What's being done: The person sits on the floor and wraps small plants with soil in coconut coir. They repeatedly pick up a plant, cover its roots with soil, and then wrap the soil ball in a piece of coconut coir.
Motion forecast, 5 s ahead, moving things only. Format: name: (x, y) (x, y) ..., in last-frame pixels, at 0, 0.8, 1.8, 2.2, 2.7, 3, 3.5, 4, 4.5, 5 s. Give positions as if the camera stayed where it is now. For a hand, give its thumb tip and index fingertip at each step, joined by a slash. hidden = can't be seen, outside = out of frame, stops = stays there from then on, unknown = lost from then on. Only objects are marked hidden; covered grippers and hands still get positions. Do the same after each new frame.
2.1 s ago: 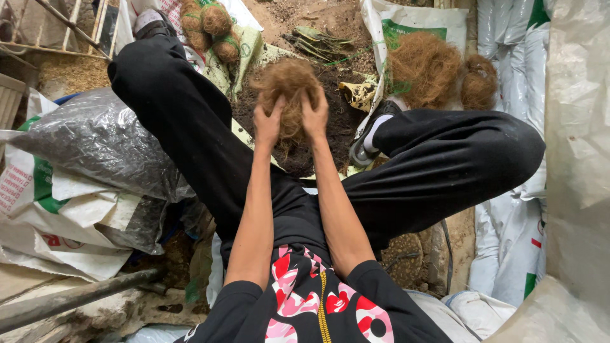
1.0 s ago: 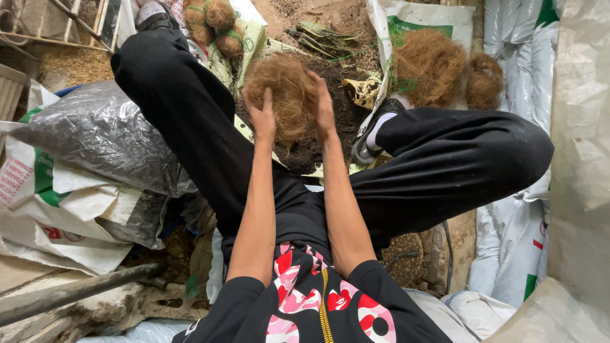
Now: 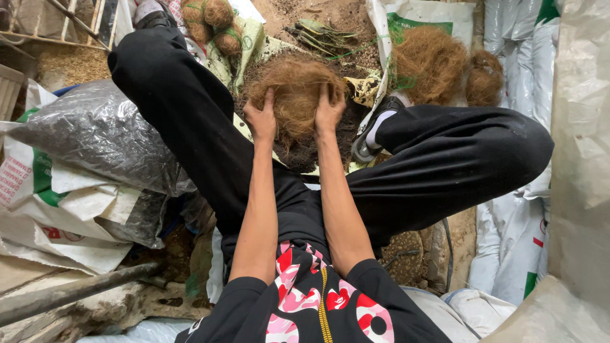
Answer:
clump of brown coconut coir: (295, 93) (296, 108) (281, 105) (284, 91) (286, 99) (291, 105) (281, 108) (288, 108) (290, 110) (291, 104)
left hand: (271, 90)/(264, 91) (288, 100)/(282, 92) (262, 81)/(254, 71) (272, 86)/(267, 81) (264, 84)/(250, 72) (284, 96)/(276, 88) (280, 91)/(275, 83) (281, 96)/(277, 86) (298, 108)/(286, 91) (287, 101)/(278, 87)
right hand: (322, 84)/(328, 80) (319, 84)/(315, 82) (302, 90)/(300, 87) (320, 81)/(322, 76) (312, 85)/(315, 74) (312, 82)/(306, 78) (293, 95)/(289, 85) (310, 83)/(304, 88) (312, 85)/(308, 83) (316, 87)/(314, 85)

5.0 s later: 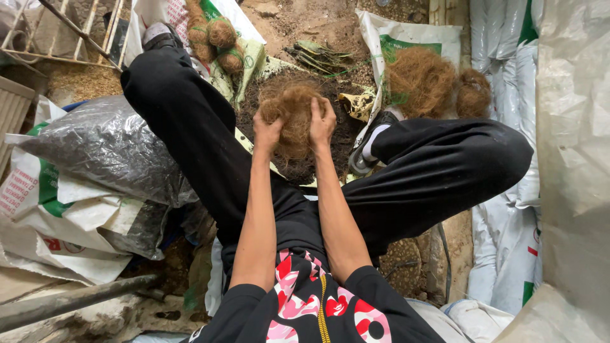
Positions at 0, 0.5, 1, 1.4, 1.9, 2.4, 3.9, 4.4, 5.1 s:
clump of brown coconut coir: (291, 116) (287, 113) (297, 108) (290, 114) (286, 102) (279, 99) (289, 103) (283, 105) (284, 97)
left hand: (287, 113)/(278, 100) (277, 108)/(261, 98) (272, 98)/(262, 95) (287, 106)/(274, 98) (274, 100)/(257, 96) (286, 109)/(256, 94) (261, 99)/(256, 84) (268, 98)/(253, 91) (232, 100)/(253, 91)
right hand: (314, 100)/(312, 98) (323, 99)/(318, 102) (318, 99)/(323, 94) (315, 97)/(310, 92) (307, 101)/(311, 95) (308, 102)/(304, 89) (316, 101)/(321, 87) (283, 118)/(304, 80) (300, 105)/(315, 79)

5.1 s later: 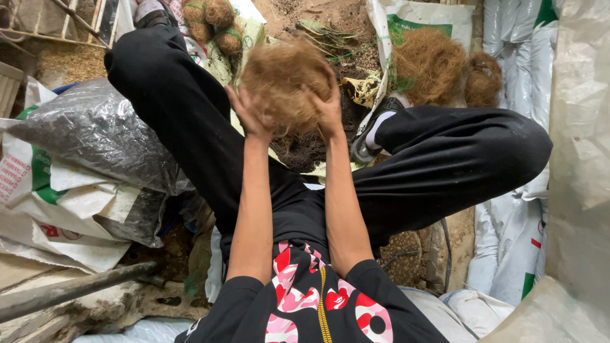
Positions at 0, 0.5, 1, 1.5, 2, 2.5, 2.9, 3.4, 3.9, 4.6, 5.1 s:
clump of brown coconut coir: (285, 84) (258, 95) (231, 91) (232, 91) (256, 93) (279, 94) (273, 70) (307, 83) (304, 98) (296, 79) (301, 100)
small green plant with soil-covered roots: hidden hidden hidden (298, 95) (304, 58) (264, 60) (249, 38) (329, 58) (293, 74) (273, 70) (280, 74)
left hand: (230, 87)/(253, 78) (229, 86)/(264, 71) (204, 89)/(233, 76) (207, 91)/(235, 80) (225, 84)/(262, 68) (239, 69)/(267, 55) (240, 60)/(258, 47) (290, 89)/(291, 67) (321, 103)/(301, 62) (295, 68)/(289, 55) (303, 77)/(300, 73)
right hand: (302, 92)/(317, 65) (269, 90)/(271, 65) (304, 91)/(317, 90) (281, 116)/(307, 108) (279, 85)/(310, 51) (276, 104)/(310, 54) (254, 108)/(296, 54) (312, 77)/(312, 68) (333, 82)/(308, 68) (308, 75)/(299, 75) (320, 75)/(306, 79)

